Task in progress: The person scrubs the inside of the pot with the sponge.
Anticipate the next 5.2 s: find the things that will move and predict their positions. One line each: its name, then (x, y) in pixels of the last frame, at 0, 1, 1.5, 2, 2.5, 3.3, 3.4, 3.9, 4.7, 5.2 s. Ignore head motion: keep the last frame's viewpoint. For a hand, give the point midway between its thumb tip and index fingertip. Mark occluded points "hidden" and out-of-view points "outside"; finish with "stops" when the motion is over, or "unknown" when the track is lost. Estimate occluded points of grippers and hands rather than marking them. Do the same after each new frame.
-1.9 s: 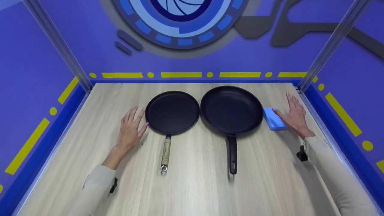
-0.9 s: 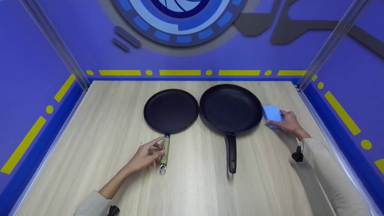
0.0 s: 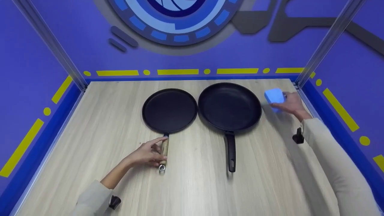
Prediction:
blue sponge: (275, 98) (187, 101) (182, 111) (176, 116) (167, 121) (163, 119) (163, 119) (162, 119) (152, 115) (152, 107)
right hand: (278, 102) (191, 103) (186, 114) (181, 120) (171, 125) (167, 125) (167, 124) (165, 124) (154, 121) (154, 114)

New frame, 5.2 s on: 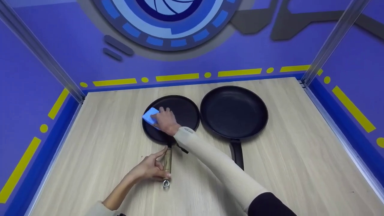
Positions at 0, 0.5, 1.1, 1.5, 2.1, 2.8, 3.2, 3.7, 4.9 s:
blue sponge: (152, 118) (154, 112) (171, 104) (179, 104) (183, 111) (177, 125) (171, 128) (159, 132) (152, 115)
right hand: (155, 124) (157, 116) (175, 107) (185, 108) (188, 117) (182, 131) (178, 133) (164, 134) (157, 118)

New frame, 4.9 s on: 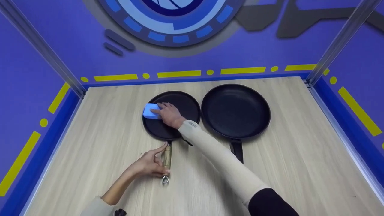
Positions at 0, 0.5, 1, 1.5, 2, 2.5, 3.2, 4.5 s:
blue sponge: (153, 112) (167, 101) (174, 104) (172, 111) (157, 123) (166, 103) (157, 127) (158, 127)
right hand: (157, 115) (170, 106) (178, 108) (175, 116) (161, 129) (169, 107) (161, 133) (164, 132)

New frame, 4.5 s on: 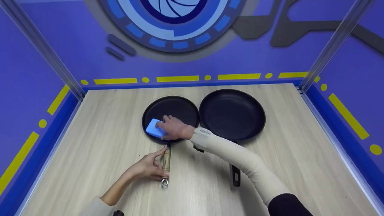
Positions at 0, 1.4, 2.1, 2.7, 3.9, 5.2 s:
blue sponge: (157, 129) (163, 125) (165, 127) (166, 129) (181, 113) (188, 111)
right hand: (162, 135) (170, 129) unknown

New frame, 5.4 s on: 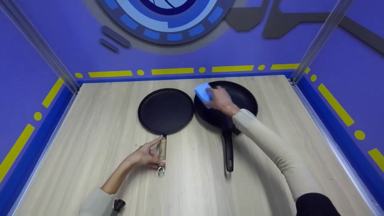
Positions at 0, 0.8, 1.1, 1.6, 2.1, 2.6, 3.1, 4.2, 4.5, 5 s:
blue sponge: (204, 93) (219, 102) (219, 102) (218, 102) (218, 102) (218, 104) (217, 105) (216, 116) (228, 118) (235, 99)
left hand: (166, 150) (166, 150) (167, 150) (200, 149) (229, 146) (239, 151) (239, 150) (239, 147) stops
right hand: (207, 100) (221, 111) (222, 111) (223, 111) (221, 108) (221, 109) (221, 110) (221, 120) (232, 120) (239, 104)

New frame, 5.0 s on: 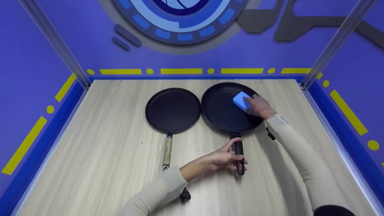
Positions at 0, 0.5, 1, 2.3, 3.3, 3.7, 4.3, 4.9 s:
blue sponge: (243, 101) (234, 91) (241, 90) (247, 125) (212, 108) (215, 96) (230, 90) (223, 99)
right hand: (247, 107) (238, 96) (246, 93) (246, 126) (216, 108) (216, 97) (233, 91) (224, 101)

